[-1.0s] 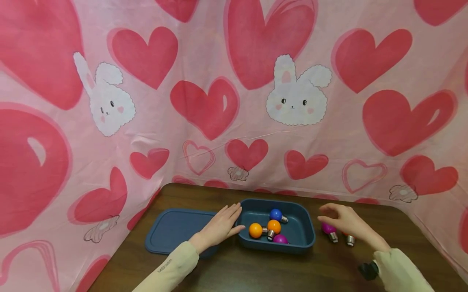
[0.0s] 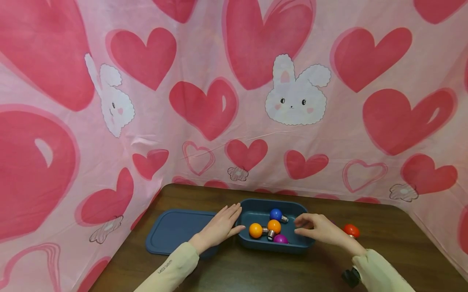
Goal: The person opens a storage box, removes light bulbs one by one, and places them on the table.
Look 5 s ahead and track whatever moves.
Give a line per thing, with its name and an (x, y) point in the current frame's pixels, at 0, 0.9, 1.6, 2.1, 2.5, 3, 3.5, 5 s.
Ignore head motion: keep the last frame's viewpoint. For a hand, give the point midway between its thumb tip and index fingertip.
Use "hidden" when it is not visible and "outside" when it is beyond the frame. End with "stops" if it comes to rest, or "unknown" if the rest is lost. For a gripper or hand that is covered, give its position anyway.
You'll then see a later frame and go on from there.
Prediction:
purple light bulb: (281, 239) (281, 239) (279, 238) (280, 238) (280, 238) (282, 237) (291, 228) (327, 219)
right hand: (296, 231) (280, 241) (279, 242) (280, 240) (280, 240) (281, 240) (290, 230) (328, 219)

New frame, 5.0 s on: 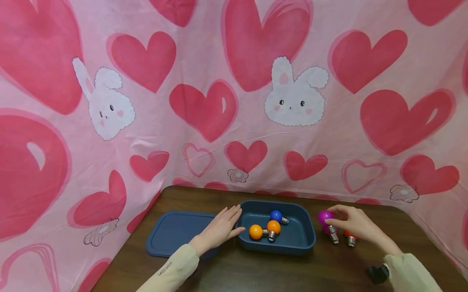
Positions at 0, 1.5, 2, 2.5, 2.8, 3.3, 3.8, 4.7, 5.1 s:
purple light bulb: (327, 220) (363, 226) (369, 231) (369, 237) stops
right hand: (328, 220) (370, 225) (376, 231) (374, 238) (373, 239) (372, 238) (373, 237) (374, 225) (359, 220)

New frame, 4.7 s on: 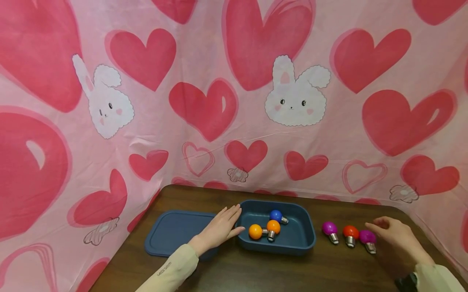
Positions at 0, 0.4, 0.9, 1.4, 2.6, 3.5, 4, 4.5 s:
right hand: (374, 226) (360, 221) (339, 219) (319, 219) (287, 214) (277, 219) (280, 225) (281, 225)

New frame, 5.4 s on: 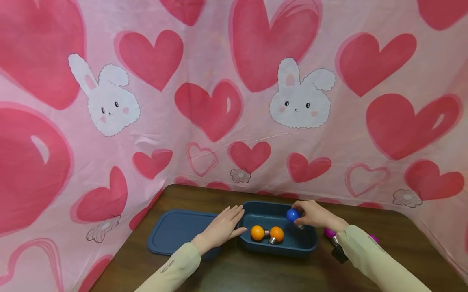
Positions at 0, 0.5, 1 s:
blue light bulb: (294, 217) (307, 212) (326, 211)
right hand: (294, 220) (308, 215) (328, 215)

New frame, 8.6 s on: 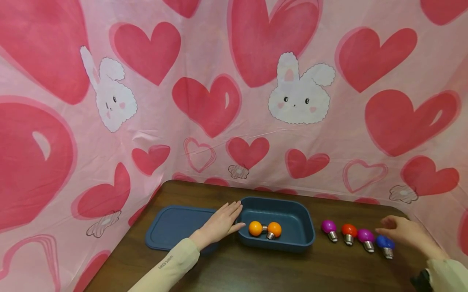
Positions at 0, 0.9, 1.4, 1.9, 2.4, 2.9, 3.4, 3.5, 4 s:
right hand: (383, 231) (332, 219) (308, 219) (289, 226) (279, 230) stops

